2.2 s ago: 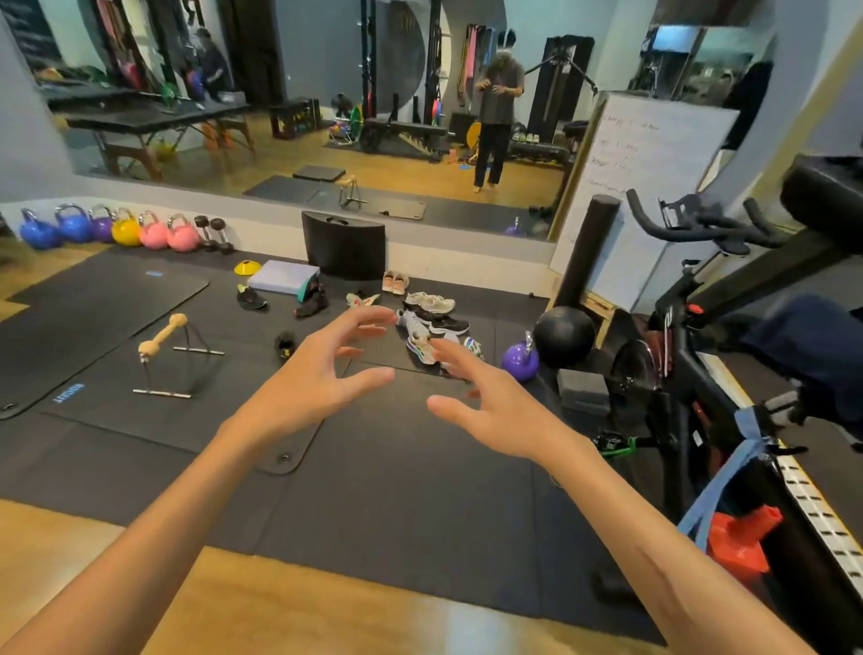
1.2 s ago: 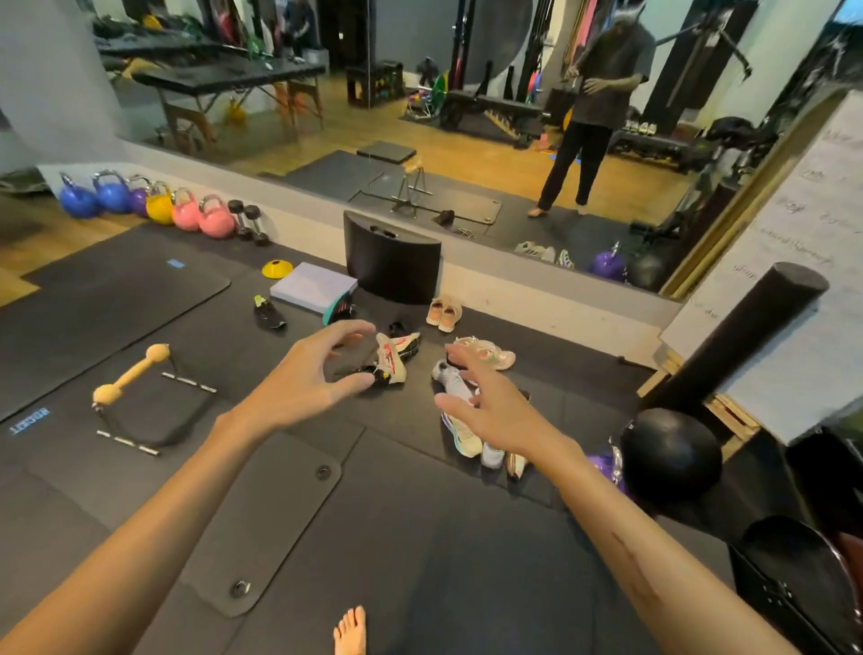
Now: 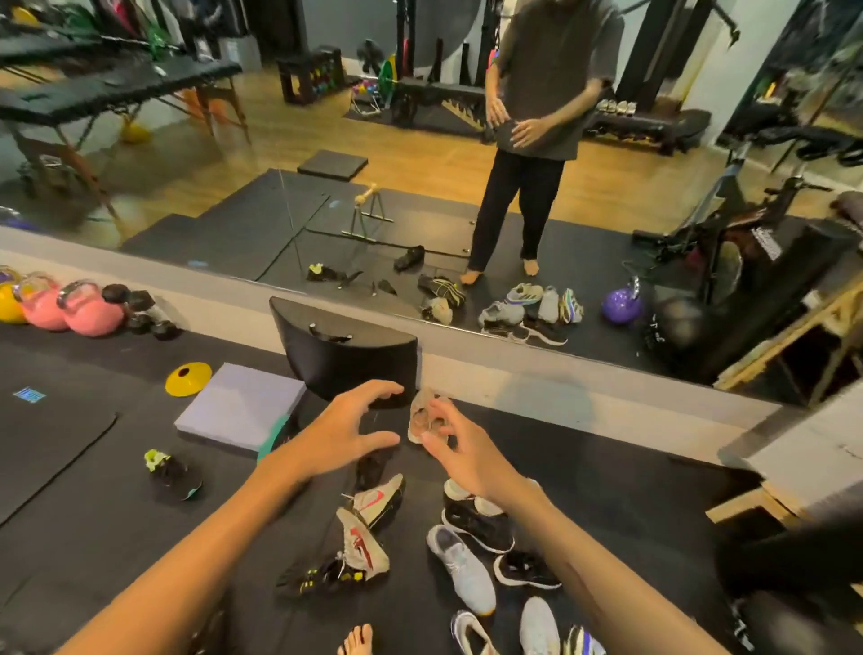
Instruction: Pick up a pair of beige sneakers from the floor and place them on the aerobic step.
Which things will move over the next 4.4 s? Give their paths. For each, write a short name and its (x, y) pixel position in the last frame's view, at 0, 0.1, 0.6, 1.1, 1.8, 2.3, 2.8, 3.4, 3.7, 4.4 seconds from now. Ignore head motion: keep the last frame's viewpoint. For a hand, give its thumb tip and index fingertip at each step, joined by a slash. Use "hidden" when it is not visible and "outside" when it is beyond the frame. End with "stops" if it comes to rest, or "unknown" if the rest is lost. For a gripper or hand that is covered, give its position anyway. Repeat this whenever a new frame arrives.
beige sneaker (left shoe): (418, 415) (418, 415) (418, 415) (421, 413) (413, 437) (437, 345) (524, 279) (836, 468) outside hidden
beige sneaker (right shoe): (437, 413) (437, 413) (437, 413) (439, 422) (439, 445) (468, 358) (567, 301) outside outside hidden
left hand: (401, 434)/(405, 388) (401, 394)/(405, 361) (428, 373)/(430, 355) (429, 431)/(427, 416) (420, 441)/(418, 440) (447, 342)/(443, 337) (511, 276)/(520, 269) outside outside unknown
right hand: (421, 434)/(426, 398) (416, 400)/(422, 375) (426, 385)/(430, 372) (437, 442)/(436, 430) (440, 448)/(439, 445) (469, 349)/(469, 354) (578, 280)/(574, 270) outside unknown

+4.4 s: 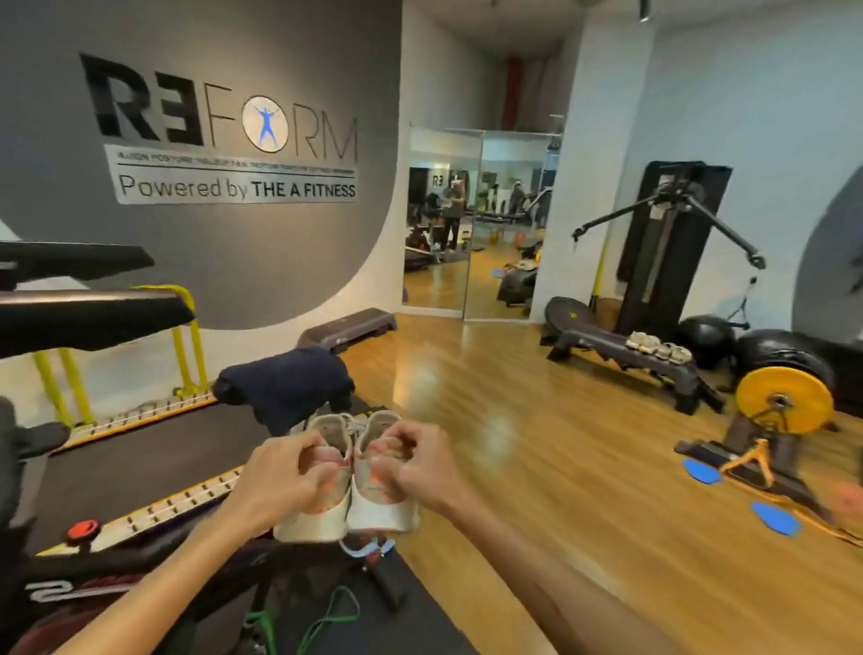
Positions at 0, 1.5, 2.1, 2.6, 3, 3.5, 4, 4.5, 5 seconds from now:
beige sneaker (left shoe): (324, 475) (576, 337) (586, 306) (598, 282) (592, 268) (608, 266) (612, 267) (615, 270) (616, 289)
beige sneaker (right shoe): (380, 475) (603, 345) (608, 312) (613, 288) (605, 276) (618, 274) (620, 275) (622, 278) (624, 294)
left hand: (333, 470)/(335, 468) (575, 341)/(575, 338) (584, 312)/(583, 309) (597, 289)/(598, 285) (592, 275)/(592, 273) (606, 273)/(606, 271) (611, 274)/(610, 272) (613, 276)/(613, 276) (614, 294)/(613, 296)
right hand: (373, 467)/(376, 455) (602, 341)/(607, 338) (608, 310)/(612, 306) (610, 287)/(612, 284) (603, 276)/(606, 274) (615, 274)/(617, 272) (619, 277)/(622, 275) (622, 283)/(623, 279) (622, 300)/(623, 298)

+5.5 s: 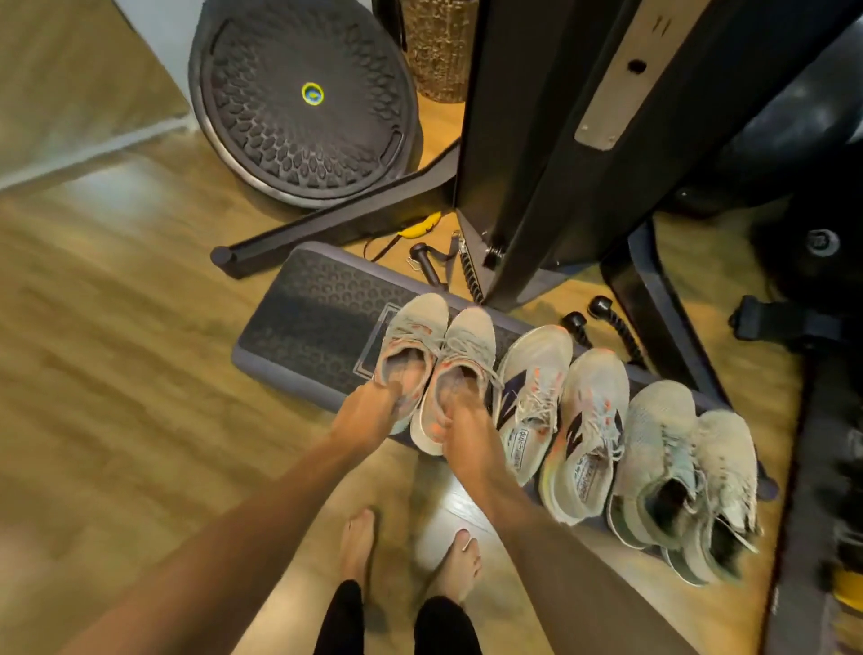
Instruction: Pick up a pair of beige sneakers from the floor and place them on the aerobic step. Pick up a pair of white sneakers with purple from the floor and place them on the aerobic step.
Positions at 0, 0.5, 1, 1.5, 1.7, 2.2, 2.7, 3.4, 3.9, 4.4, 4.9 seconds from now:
beige sneaker (left shoe): (410, 354) (414, 341) (390, 330) (390, 330) (390, 330) hidden hidden hidden hidden hidden hidden
left hand: (394, 404)/(392, 395) (402, 405)/(401, 387) (449, 285)/(468, 247) unknown
right hand: (444, 424)/(444, 403) (457, 428)/(446, 394) (506, 294)/(527, 264) unknown

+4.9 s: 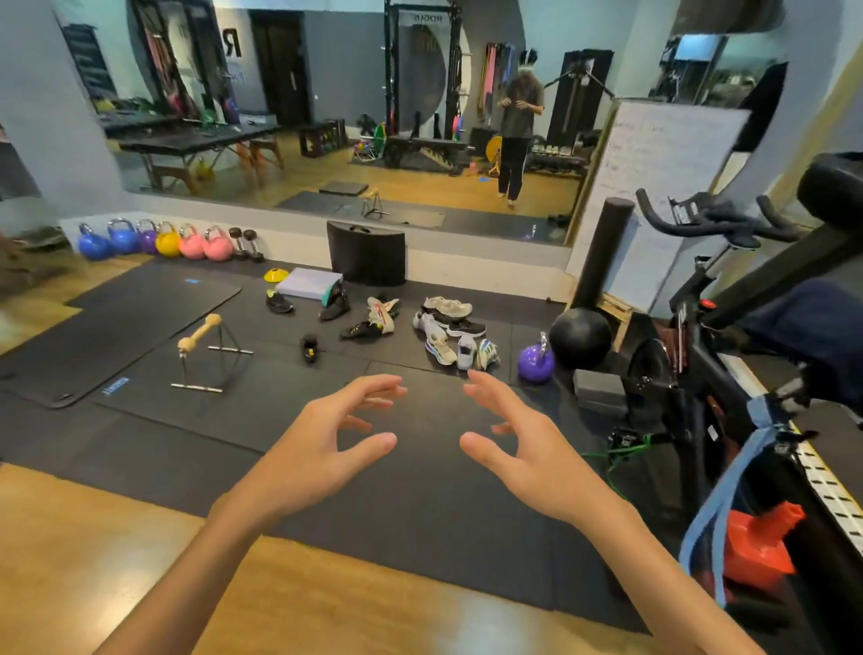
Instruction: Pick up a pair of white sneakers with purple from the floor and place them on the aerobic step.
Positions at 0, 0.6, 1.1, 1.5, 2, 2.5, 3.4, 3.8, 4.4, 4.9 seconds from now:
white sneaker with purple (left shoe): (438, 303) (438, 303) (438, 303) (438, 303) (438, 303) (438, 303) (440, 301) (444, 284) (481, 170) (501, 124)
white sneaker with purple (right shoe): (456, 309) (456, 309) (456, 309) (456, 309) (456, 309) (456, 309) (456, 308) (454, 295) (492, 182) (510, 137)
left hand: (394, 431)/(404, 375) (392, 265)/(390, 235) (390, 212)/(395, 195) (412, 194)/(417, 182) (409, 200)/(413, 191) (426, 219)/(431, 218) (426, 304)/(431, 303) (440, 284)/(440, 284) (474, 166)/(475, 162) (483, 125)/(487, 119)
right hand: (462, 433)/(466, 367) (419, 277)/(413, 265) (418, 226)/(421, 220) (431, 218)/(433, 219) (418, 217)/(424, 217) (437, 228)/(442, 232) (441, 307)/(445, 307) (451, 288)/(451, 288) (482, 169)/(486, 168) (486, 129)/(490, 127)

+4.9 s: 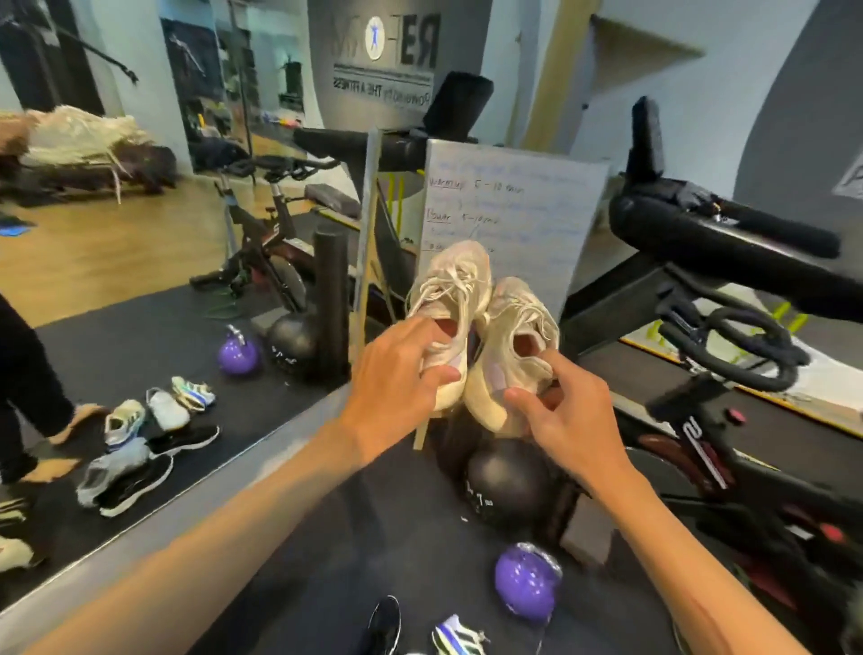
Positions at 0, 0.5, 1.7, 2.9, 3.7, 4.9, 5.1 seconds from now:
white sneaker with purple (left shoe): (446, 317) (840, 394) hidden hidden hidden hidden hidden
white sneaker with purple (right shoe): (511, 354) outside hidden hidden hidden hidden hidden
left hand: (455, 372)/(444, 340) outside outside unknown
right hand: (501, 392)/(515, 380) outside unknown

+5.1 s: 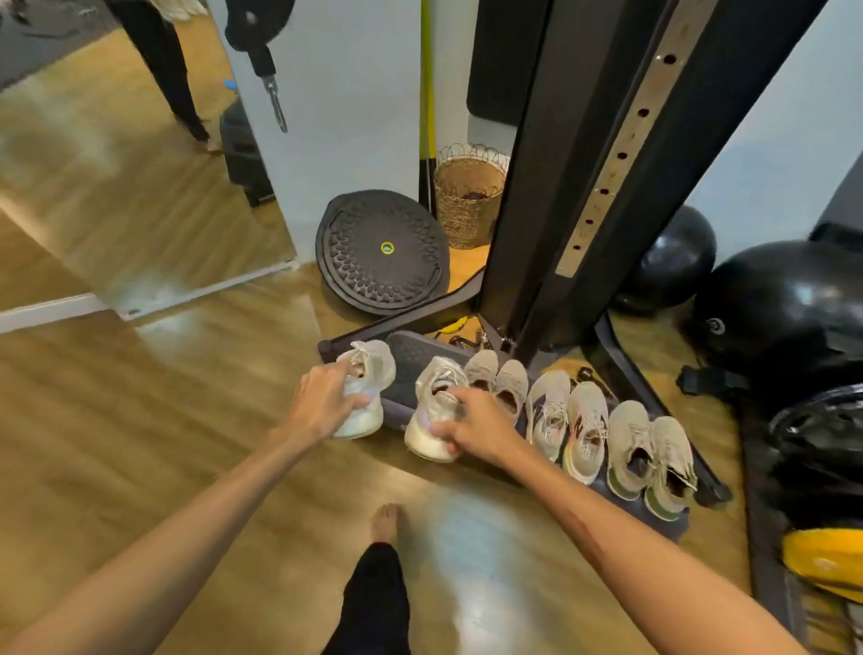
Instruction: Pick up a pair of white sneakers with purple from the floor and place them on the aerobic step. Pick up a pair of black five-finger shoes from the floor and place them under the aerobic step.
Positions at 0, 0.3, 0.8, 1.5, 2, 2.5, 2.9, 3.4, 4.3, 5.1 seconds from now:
white sneaker with purple (left shoe): (363, 386) (382, 337) (409, 352) (414, 292) (414, 292) hidden hidden hidden hidden hidden
white sneaker with purple (right shoe): (436, 408) (432, 335) (440, 350) (445, 304) (445, 304) hidden hidden hidden hidden hidden
left hand: (373, 398)/(355, 375) (371, 353)/(380, 343) (396, 374)/(404, 364) (473, 197)/(480, 172) outside (777, 91)/outside unknown
right hand: (432, 428)/(435, 409) (433, 373)/(430, 365) (440, 395)/(434, 382) (483, 191)/(490, 170) outside outside unknown

